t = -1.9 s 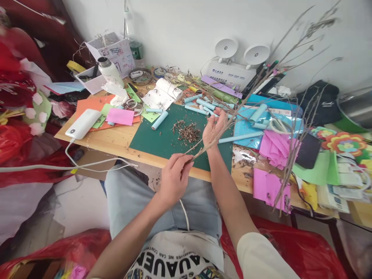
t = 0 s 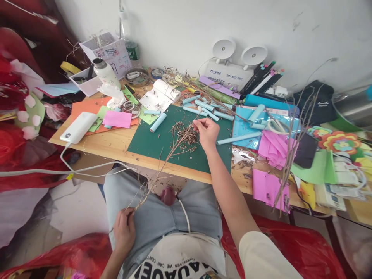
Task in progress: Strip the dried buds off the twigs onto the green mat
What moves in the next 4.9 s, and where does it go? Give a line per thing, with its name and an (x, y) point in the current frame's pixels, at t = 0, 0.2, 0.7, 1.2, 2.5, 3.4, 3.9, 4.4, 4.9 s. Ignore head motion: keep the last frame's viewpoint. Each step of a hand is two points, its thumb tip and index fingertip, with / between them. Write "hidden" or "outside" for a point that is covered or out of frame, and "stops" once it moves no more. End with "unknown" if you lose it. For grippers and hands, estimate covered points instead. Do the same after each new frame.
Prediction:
left hand: (131, 213)/(133, 211) (132, 213)/(134, 211) (130, 214)/(131, 212) (126, 221)/(128, 219) stops
right hand: (195, 119)/(195, 123) (195, 118)/(195, 123) (199, 118)/(196, 122) (195, 121)/(194, 123) (199, 120)/(195, 122) (191, 126)/(191, 127) (190, 126)/(189, 131) (184, 133)/(183, 133) (188, 129)/(187, 130)

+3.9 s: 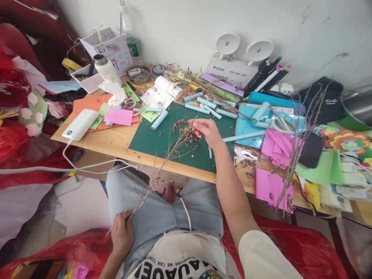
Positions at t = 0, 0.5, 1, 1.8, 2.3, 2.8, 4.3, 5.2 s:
right hand: (192, 124)/(191, 129) (186, 131)/(184, 131) (190, 127)/(189, 128) (187, 138)/(185, 136) (188, 133)/(185, 135) (186, 134)/(183, 135) (189, 129)/(188, 133) (189, 126)/(185, 129)

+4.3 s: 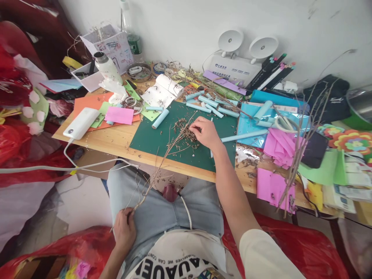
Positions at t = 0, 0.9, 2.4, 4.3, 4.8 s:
forked dried twig: (163, 159) (165, 158) (172, 146) (147, 109) (255, 105)
left hand: (131, 213)/(133, 212) (132, 212)/(133, 211) (148, 184)/(149, 183) (137, 177)/(137, 175) (208, 172)/(216, 161)
right hand: (190, 128)/(189, 132) (190, 125)/(186, 128) (191, 125)/(189, 128) (170, 144)/(174, 130) (217, 154)/(218, 145)

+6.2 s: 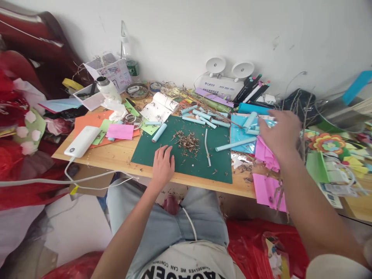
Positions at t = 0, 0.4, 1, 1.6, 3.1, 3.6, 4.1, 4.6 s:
dried twig with leafy buds: (199, 101) (199, 101) (189, 92) (158, 102) (155, 103) (155, 102) (152, 101) (160, 97)
left hand: (172, 157)/(173, 147) (173, 157)/(174, 148) (172, 155)/(174, 148) (177, 147)/(180, 147) (173, 144)/(172, 145) (175, 145)/(173, 146) stops
right hand: (259, 121)/(264, 113) (221, 118)/(221, 118) (208, 137)/(206, 137) (181, 153)/(178, 154) (193, 148)/(191, 147) (195, 149)/(192, 144) (185, 160)/(183, 164) (184, 143)/(184, 145)

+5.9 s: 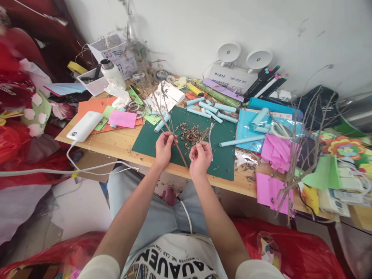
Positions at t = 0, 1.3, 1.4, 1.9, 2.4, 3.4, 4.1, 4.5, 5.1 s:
dried twig with leafy buds: (153, 91) (166, 85) (166, 85) (159, 88) (154, 86) (154, 86) (170, 84) (165, 83) (174, 83)
left hand: (175, 136)/(175, 137) (188, 130)/(185, 133) (187, 129)/(185, 133) (184, 126)/(181, 131) (182, 126)/(180, 131) (184, 127)/(181, 132) (188, 130)/(185, 133) (186, 128)/(184, 134) (189, 132)/(185, 135)
right hand: (197, 143)/(197, 147) (188, 133)/(187, 136) (187, 131)/(186, 136) (193, 136)/(191, 140) (192, 135)/(191, 138) (187, 135)/(186, 137) (190, 137)/(191, 139) (193, 141)/(193, 144) (192, 143)/(193, 146)

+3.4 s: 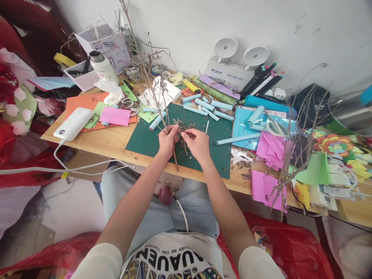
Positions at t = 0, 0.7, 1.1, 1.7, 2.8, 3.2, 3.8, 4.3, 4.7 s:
dried twig with leafy buds: (148, 81) (165, 80) (160, 79) (169, 79) (164, 77) (171, 77) (175, 75) (176, 76) (173, 76)
left hand: (179, 125)/(177, 131) (184, 129)/(181, 131) (182, 127)/(180, 132) (185, 130)/(181, 133) (183, 127)/(182, 134) (186, 131)/(183, 134) (187, 131)/(187, 133) (188, 132)/(185, 135) (185, 130)/(185, 127)
right hand: (183, 133)/(182, 135) (186, 135)/(187, 138) (189, 140)/(190, 143) (188, 141)/(189, 144) (190, 142)/(189, 146) (188, 143)/(188, 147) (190, 135)/(188, 137) (188, 138)/(188, 142) (190, 133)/(188, 135)

